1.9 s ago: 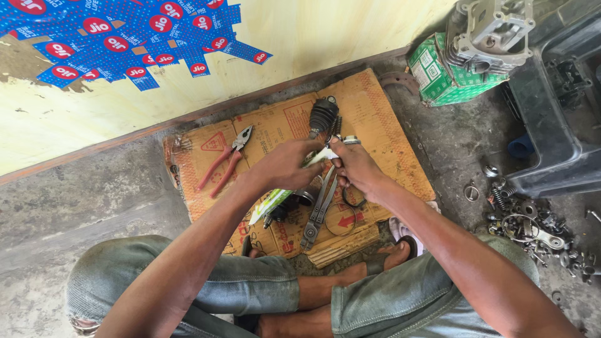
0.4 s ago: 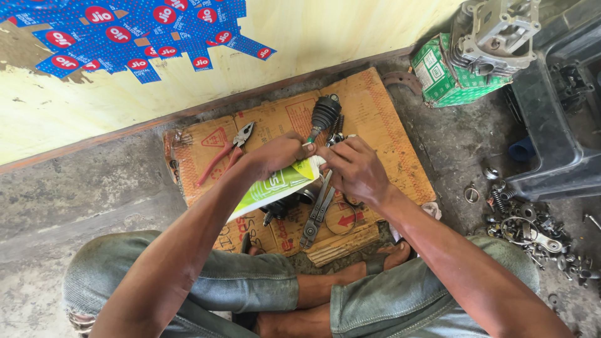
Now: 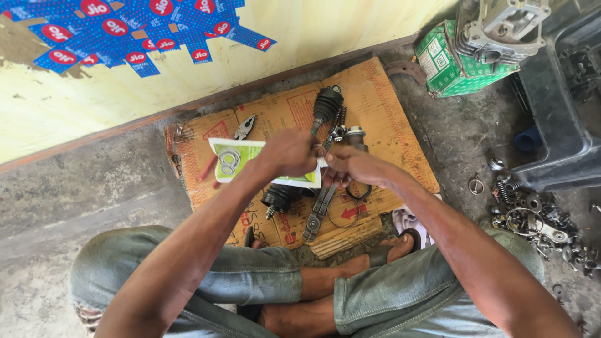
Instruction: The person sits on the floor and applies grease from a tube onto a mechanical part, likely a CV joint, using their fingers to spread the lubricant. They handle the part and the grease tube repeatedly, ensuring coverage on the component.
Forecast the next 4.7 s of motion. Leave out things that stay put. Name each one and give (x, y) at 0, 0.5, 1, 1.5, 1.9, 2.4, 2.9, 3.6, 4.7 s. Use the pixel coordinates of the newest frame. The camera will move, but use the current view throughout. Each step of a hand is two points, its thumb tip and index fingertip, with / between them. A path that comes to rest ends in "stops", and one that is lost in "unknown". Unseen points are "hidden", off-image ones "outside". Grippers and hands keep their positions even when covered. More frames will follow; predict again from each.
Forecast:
green and white grease pouch: (255, 162) (279, 177) (272, 176) (277, 179) (271, 197) (266, 171) (275, 184) (273, 183) (315, 146)
small white pouch cap: (323, 162) (325, 155) (321, 157) (321, 160) (320, 163) (326, 159) (327, 152) (326, 148) (398, 153)
left hand: (311, 159)/(311, 156) (319, 139)/(311, 147) (311, 146)/(301, 156) (322, 143)/(311, 155) (321, 162)/(323, 171) (315, 150)/(307, 154) (317, 145)/(318, 157) (315, 137)/(316, 152) (279, 97)/(303, 107)
right hand: (328, 155)/(326, 171) (341, 158)/(333, 156) (324, 164)/(321, 154) (328, 157)/(331, 169) (331, 165)/(322, 155) (322, 158)/(327, 171) (336, 153)/(324, 141) (330, 153)/(320, 140) (330, 157)/(326, 134)

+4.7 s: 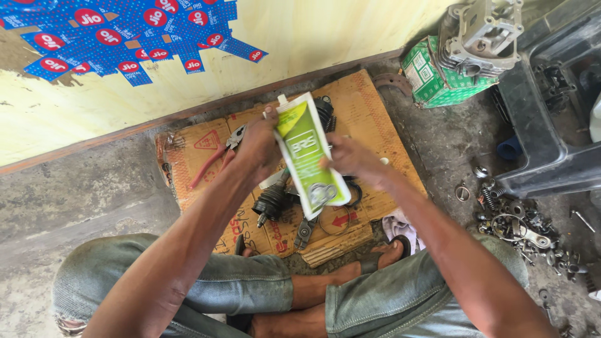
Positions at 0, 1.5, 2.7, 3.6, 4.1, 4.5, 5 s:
green and white grease pouch: (306, 155) (325, 146) (330, 148) (390, 135) (399, 129) (387, 128) (345, 154)
cylindrical metal CV joint housing: (348, 147) (348, 147) (348, 147) (348, 147) (373, 157) (376, 126) (312, 143)
left hand: (271, 108)/(294, 117) (323, 147)/(322, 143) (326, 148)/(326, 156) (332, 165)/(341, 147) (339, 169)/(362, 158) (351, 156)/(348, 116) (297, 161)/(298, 131)
right hand: (320, 165)/(317, 143) (323, 164)/(334, 132) (323, 162)/(330, 132) (392, 145)/(382, 107) (396, 145)/(391, 102) (384, 145)/(382, 95) (347, 169)/(332, 132)

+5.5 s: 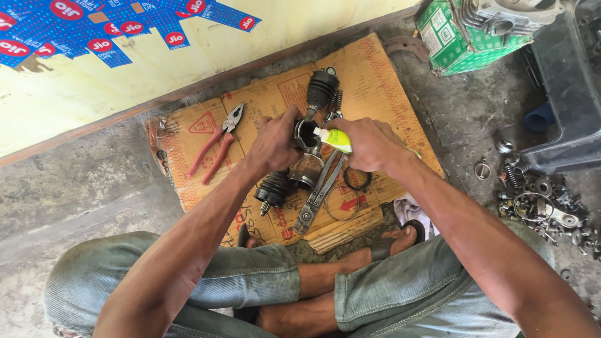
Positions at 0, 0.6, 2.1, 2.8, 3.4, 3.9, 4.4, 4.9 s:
cylindrical metal CV joint housing: (306, 134) (312, 140) (310, 135) (314, 142) (313, 139) (310, 132) (313, 137) (318, 139)
left hand: (297, 150)/(296, 123) (299, 150)/(309, 125) (295, 147)/(309, 117) (297, 157)/(312, 128) (302, 153)/(311, 127) (305, 145)/(307, 117) (305, 151)/(311, 121) (309, 160)/(315, 125)
right hand: (353, 160)/(329, 127) (352, 164)/(336, 144) (344, 149)/(330, 132) (342, 159)/(343, 148) (344, 157)/(341, 142) (339, 147)/(326, 117) (345, 148)/(339, 125) (343, 151)/(340, 135)

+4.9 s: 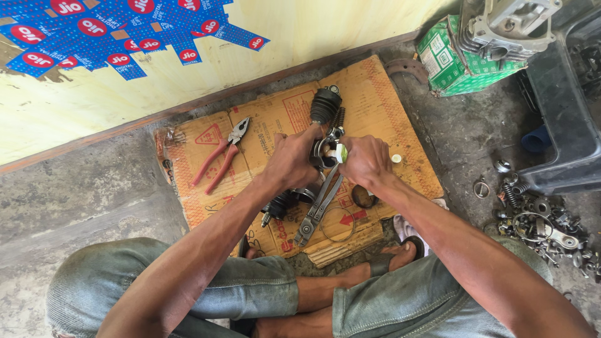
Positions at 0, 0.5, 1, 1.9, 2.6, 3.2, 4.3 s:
green and white grease pouch: (342, 153) (344, 149) (346, 144) (380, 167) (363, 154) (363, 128) (366, 130)
cylindrical metal CV joint housing: (322, 153) (318, 145) (315, 142) (299, 148) (288, 151) (288, 151) hidden
left hand: (313, 174)/(319, 140) (311, 159)/(313, 132) (315, 156)/(311, 132) (290, 156)/(300, 132) (367, 176)/(352, 139) (349, 158)/(346, 158) (345, 167)/(343, 148)
right hand: (346, 165)/(343, 150) (350, 158)/(341, 134) (359, 154)/(345, 127) (370, 148)/(356, 127) (358, 134)/(362, 102) (338, 146)/(366, 111) (346, 136)/(356, 103)

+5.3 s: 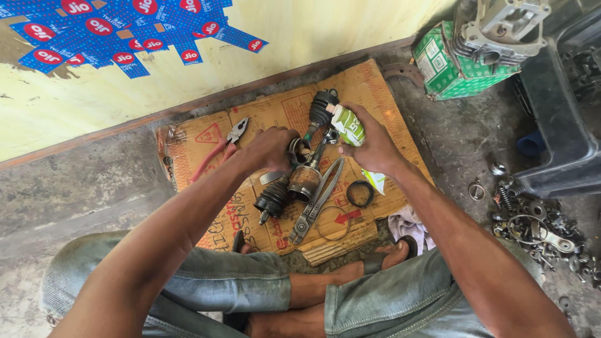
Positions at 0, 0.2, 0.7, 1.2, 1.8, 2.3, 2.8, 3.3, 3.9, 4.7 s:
green and white grease pouch: (352, 133) (349, 141) (334, 149) (337, 147) (332, 148) (334, 151) (339, 148) (340, 148) (344, 154) (339, 144)
cylindrical metal CV joint housing: (296, 150) (292, 154) (304, 147) (306, 144) (306, 143) (308, 145) (313, 149) (313, 144) (308, 139) (306, 138)
left hand: (285, 169)/(295, 146) (286, 169)/(297, 144) (298, 166)/(306, 132) (310, 161)/(310, 132) (309, 158)/(307, 131) (315, 159)/(311, 132) (313, 166)/(317, 135) (311, 164)/(314, 134) (312, 164)/(311, 131) (309, 161)/(306, 127)
right hand: (338, 150)/(341, 107) (334, 164)/(338, 117) (345, 163)/(331, 137) (340, 152)/(348, 144) (344, 162)/(328, 129) (343, 165)/(335, 138) (337, 145)/(342, 143) (335, 148)/(343, 145) (340, 150)/(336, 140) (345, 151)/(340, 135)

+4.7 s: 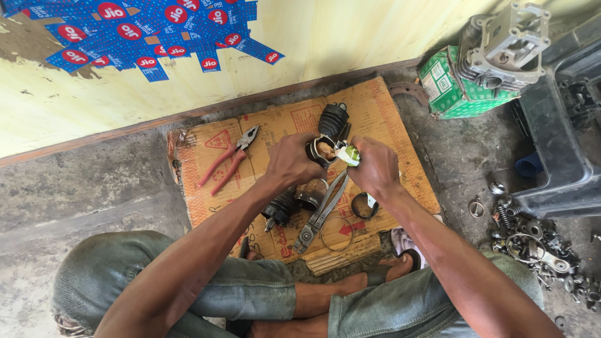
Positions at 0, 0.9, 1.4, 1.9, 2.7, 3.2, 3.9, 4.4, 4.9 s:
green and white grease pouch: (351, 157) (383, 173) (370, 172) (366, 160) (371, 152) (389, 144) (365, 151) (349, 153) (349, 154)
cylindrical metal CV joint housing: (321, 150) (305, 155) (297, 156) (297, 156) (297, 156) (309, 154) (307, 145) (323, 147) (324, 148)
left hand: (322, 173)/(320, 140) (297, 168)/(305, 145) (371, 191)/(360, 155) (358, 180)/(358, 162) (376, 197)/(363, 171) (302, 171)/(305, 140) (310, 161)/(307, 139) (324, 159)/(317, 139) (325, 161)/(324, 137)
right hand: (356, 164)/(352, 148) (370, 154)/(374, 135) (359, 155)/(369, 136) (343, 166)/(350, 142) (353, 148)/(355, 128) (360, 142)/(374, 130) (345, 168)/(351, 140) (350, 166)/(347, 140) (351, 160)/(355, 147)

